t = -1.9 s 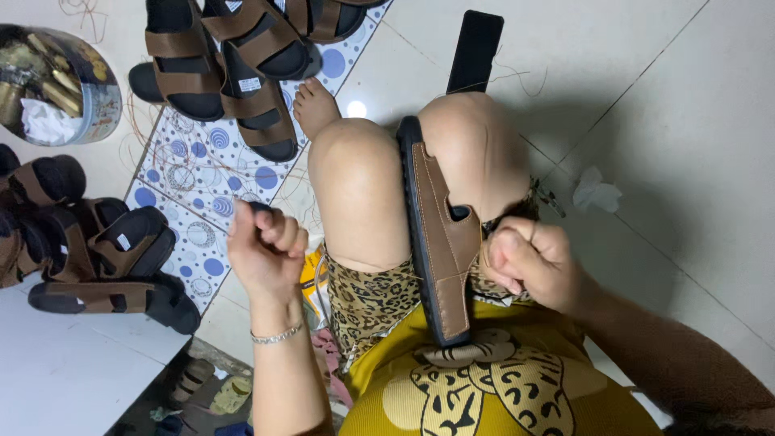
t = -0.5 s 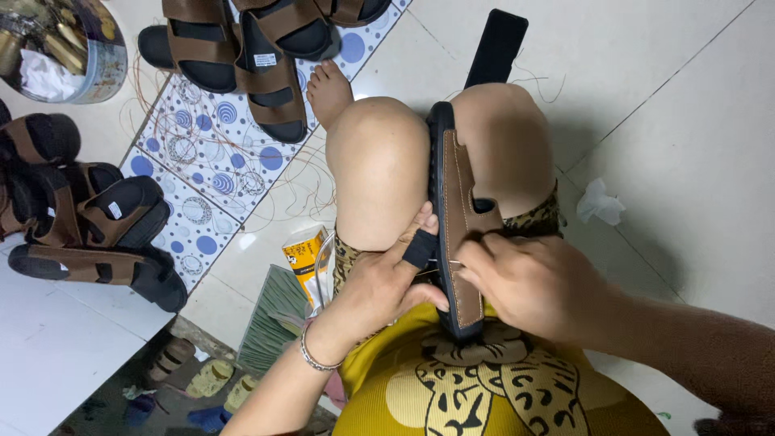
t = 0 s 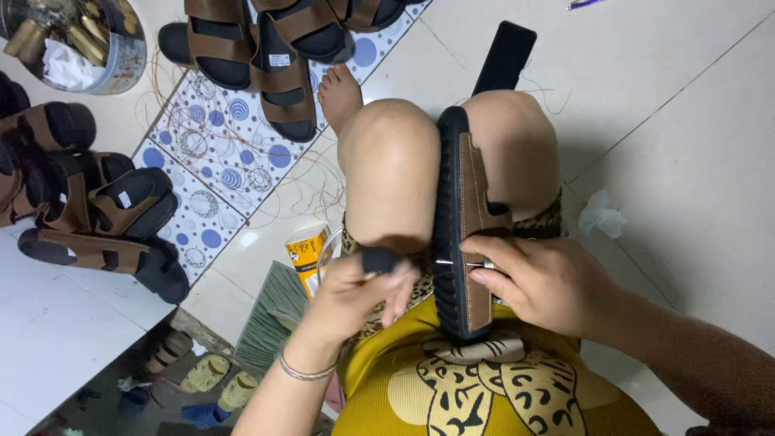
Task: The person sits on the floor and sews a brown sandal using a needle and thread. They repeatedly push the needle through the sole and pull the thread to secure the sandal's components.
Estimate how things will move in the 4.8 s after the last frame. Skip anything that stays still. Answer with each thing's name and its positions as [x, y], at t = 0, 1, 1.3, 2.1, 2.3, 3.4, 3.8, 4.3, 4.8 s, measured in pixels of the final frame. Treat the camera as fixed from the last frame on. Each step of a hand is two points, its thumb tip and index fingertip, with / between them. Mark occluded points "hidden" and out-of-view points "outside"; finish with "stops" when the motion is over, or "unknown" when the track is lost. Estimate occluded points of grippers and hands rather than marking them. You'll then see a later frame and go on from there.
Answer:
sewing awl needle: [475, 264] [554, 266] [541, 250] [701, 195] [739, 181] [572, 256] [565, 300] [633, 186] [491, 258]
brown sewing thread: [434, 260] [481, 263] [403, 243] [483, 265] [457, 236] [473, 271] [402, 224] [399, 235] [436, 260]
left hand: [398, 279]/[407, 274] [365, 245]/[338, 224] [493, 283]/[467, 299] [400, 263]/[404, 249] [411, 274]/[414, 262] [398, 266]/[430, 260] [303, 145]/[320, 130] [266, 168]/[255, 179] [448, 299]/[436, 215]
right hand: [474, 269]/[456, 239] [519, 275]/[521, 282] [504, 259]/[501, 262] [557, 203]/[546, 199] [686, 169]/[680, 171] [549, 251]/[535, 228] [527, 303]/[505, 304] [601, 183]/[603, 159] [515, 272]/[477, 253]

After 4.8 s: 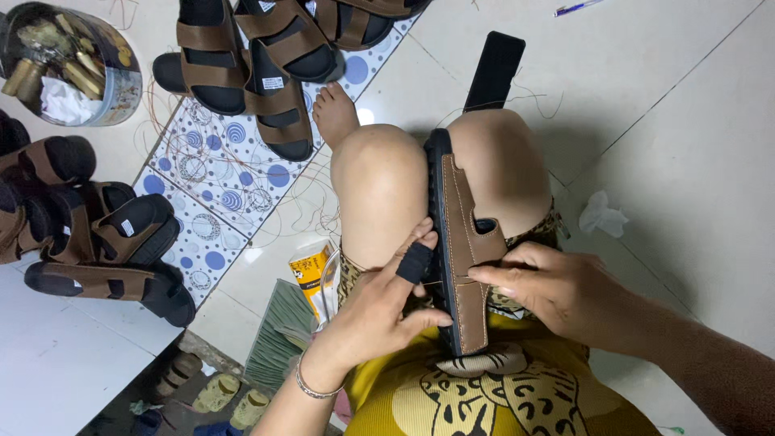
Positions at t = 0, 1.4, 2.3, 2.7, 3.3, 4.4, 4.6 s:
sewing awl needle: [490, 275] [471, 275] [510, 318] [510, 292] [519, 289] [739, 216] [569, 290]
brown sewing thread: [436, 282] [432, 275] [484, 285] [472, 276] [470, 264] [482, 288] [470, 294]
left hand: [450, 321]/[433, 237] [432, 280]/[428, 281] [468, 335]/[427, 253] [466, 325]/[420, 311] [475, 310]/[443, 269] [416, 342]/[421, 360] [406, 297]/[431, 262]
right hand: [516, 288]/[476, 271] [478, 279]/[467, 249] [523, 331]/[513, 322] [508, 278]/[500, 271] [501, 274]/[502, 279] [703, 205]/[698, 190] [535, 287]/[522, 251]

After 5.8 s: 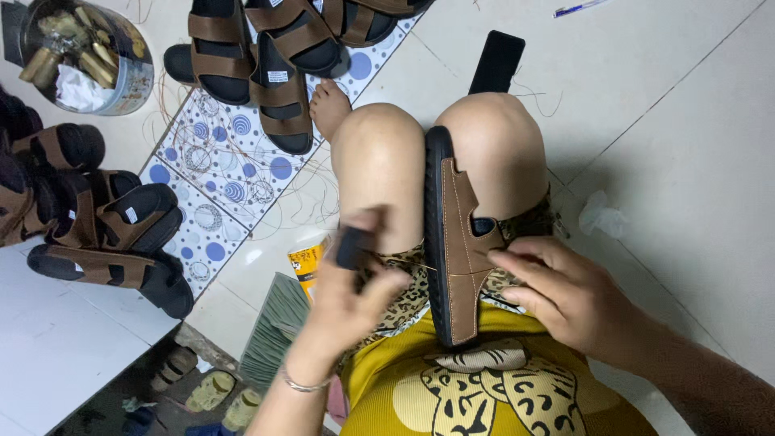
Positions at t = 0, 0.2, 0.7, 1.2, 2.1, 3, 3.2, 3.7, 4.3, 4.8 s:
sewing awl needle: [503, 270] [487, 268] [481, 265] [447, 265] [576, 261] [528, 280] [539, 256] [545, 278] [552, 301] [517, 278]
brown sewing thread: [448, 272] [428, 271] [428, 271] [445, 268] [479, 262] [471, 271] [473, 270] [476, 251] [468, 270] [405, 235]
left hand: [398, 271]/[368, 218] [447, 309]/[422, 216] [446, 303]/[427, 214] [444, 299]/[426, 218] [421, 268]/[403, 264] [444, 350]/[434, 347] [444, 365]/[439, 359] [414, 274]/[425, 264] [364, 183]/[386, 167] [267, 157]/[286, 171]
right hand: [511, 290]/[497, 253] [507, 288]/[481, 263] [508, 284]/[473, 262] [464, 267]/[441, 249] [558, 275]/[532, 244] [491, 285]/[500, 287] [506, 267]/[494, 269] [547, 199]/[530, 215] [516, 296]/[513, 298] [536, 227]/[540, 243]

